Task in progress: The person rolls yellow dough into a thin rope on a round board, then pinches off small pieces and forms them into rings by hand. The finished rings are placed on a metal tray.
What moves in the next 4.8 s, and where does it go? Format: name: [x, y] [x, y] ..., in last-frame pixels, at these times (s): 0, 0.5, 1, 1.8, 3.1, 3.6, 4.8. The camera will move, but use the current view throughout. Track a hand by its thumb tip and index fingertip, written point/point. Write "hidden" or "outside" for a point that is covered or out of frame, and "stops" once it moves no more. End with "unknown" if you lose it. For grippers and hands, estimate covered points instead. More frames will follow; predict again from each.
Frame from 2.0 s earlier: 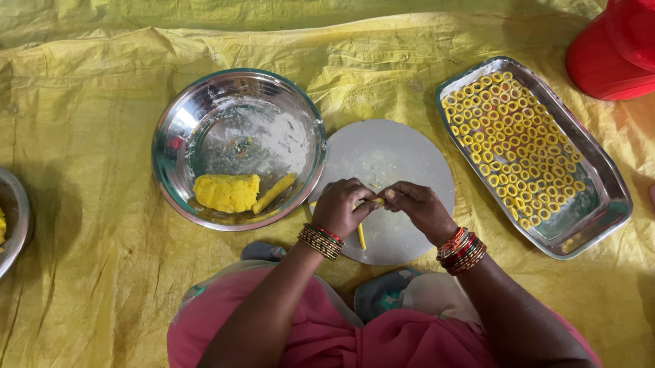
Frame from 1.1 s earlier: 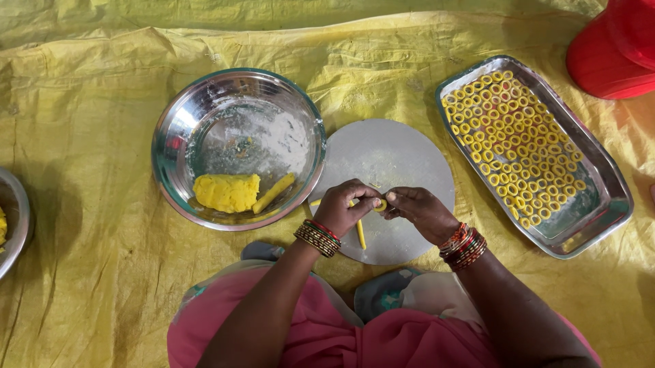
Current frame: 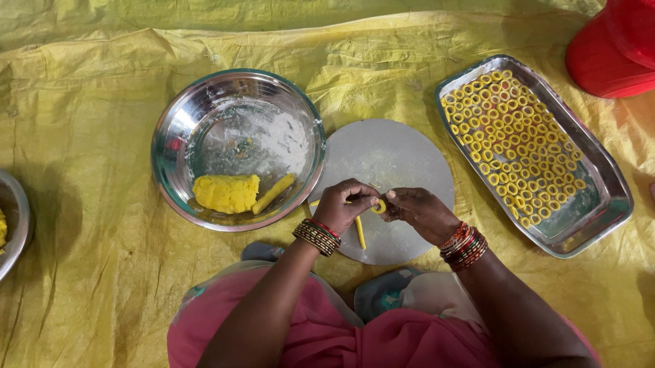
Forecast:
left hand: [376, 202]/[376, 197] [375, 201]/[376, 195] [376, 201]/[377, 198] [373, 196]/[372, 201] [373, 194]/[377, 201] [366, 187]/[374, 196] [373, 198]/[375, 193]

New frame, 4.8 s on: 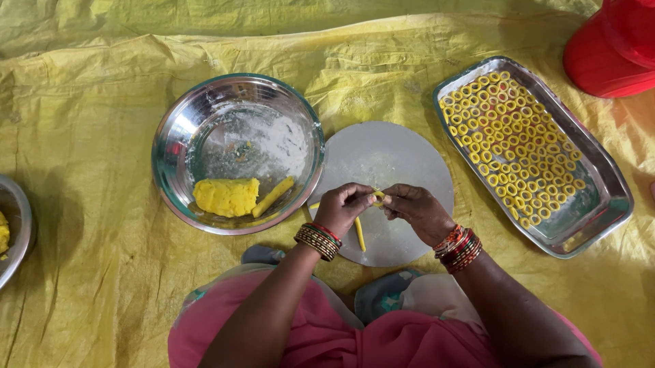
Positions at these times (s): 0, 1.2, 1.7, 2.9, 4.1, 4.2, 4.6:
left hand: [372, 199]/[373, 194] [374, 203]/[375, 199] [377, 206]/[378, 200] [374, 206]/[374, 203] [376, 205]/[376, 208] stops
right hand: [387, 199]/[381, 199] [397, 189]/[382, 207] [391, 195]/[383, 204] [392, 195]/[386, 205] [390, 202]/[384, 200] stops

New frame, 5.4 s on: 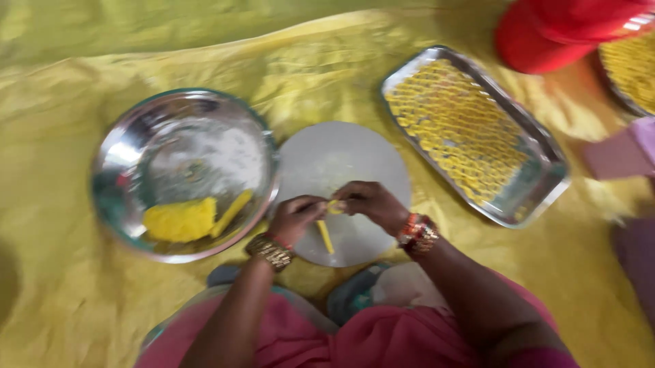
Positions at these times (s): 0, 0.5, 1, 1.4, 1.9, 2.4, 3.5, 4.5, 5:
small yellow dough ring: [335, 206] [462, 165] hidden hidden hidden hidden [496, 200] stops
thin yellow dough rope: [320, 223] [320, 223] [320, 223] [320, 223] [320, 223] [320, 223] [312, 212] [315, 188] [314, 189]
left hand: [321, 205]/[326, 204] [310, 213]/[314, 210] [319, 215]/[319, 211] [323, 217]/[323, 212] [326, 219]/[325, 213] [328, 220]/[325, 214] [298, 206]/[299, 205] [309, 210]/[310, 198] [308, 209]/[307, 196]
right hand: [340, 204]/[335, 201] [464, 151]/[460, 148] [504, 205]/[509, 211] [510, 203]/[501, 201] [509, 208]/[504, 201] [510, 203]/[517, 205] [339, 223]/[337, 215] [327, 150]/[336, 122] [335, 171]/[344, 149]

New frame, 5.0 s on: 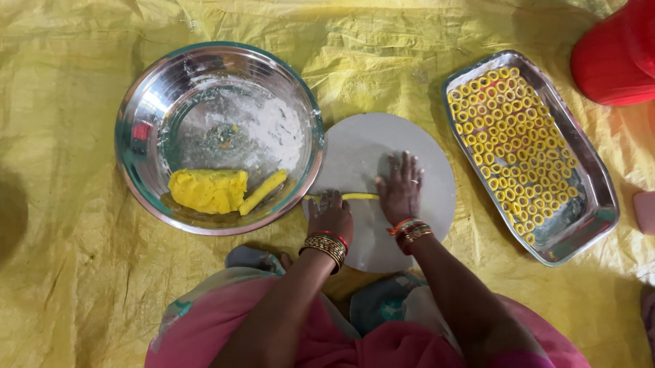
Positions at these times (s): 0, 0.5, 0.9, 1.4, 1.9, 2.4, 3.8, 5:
left hand: [344, 216]/[343, 200] [347, 221]/[344, 209] [347, 218]/[347, 206] [350, 217]/[351, 203] [348, 218]/[349, 200] [348, 224]/[347, 198] [354, 230]/[351, 207] [347, 212]/[343, 199]
right hand: [379, 179]/[393, 155] [365, 173]/[376, 144] [381, 198]/[393, 170] [366, 222]/[382, 190] [370, 221]/[388, 190] [374, 221]/[398, 193] [376, 208]/[397, 181] [383, 174]/[405, 150]

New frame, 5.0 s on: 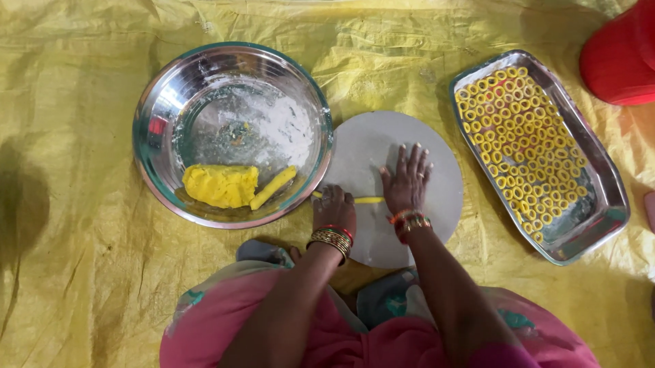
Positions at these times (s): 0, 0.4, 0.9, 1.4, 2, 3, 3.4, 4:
right hand: [384, 170]/[406, 146] [381, 158]/[402, 134] [417, 167]/[433, 149] [396, 159]/[414, 136] [396, 179]/[410, 151] [391, 149]/[405, 125] [413, 182]/[410, 181] [406, 181]/[411, 166]

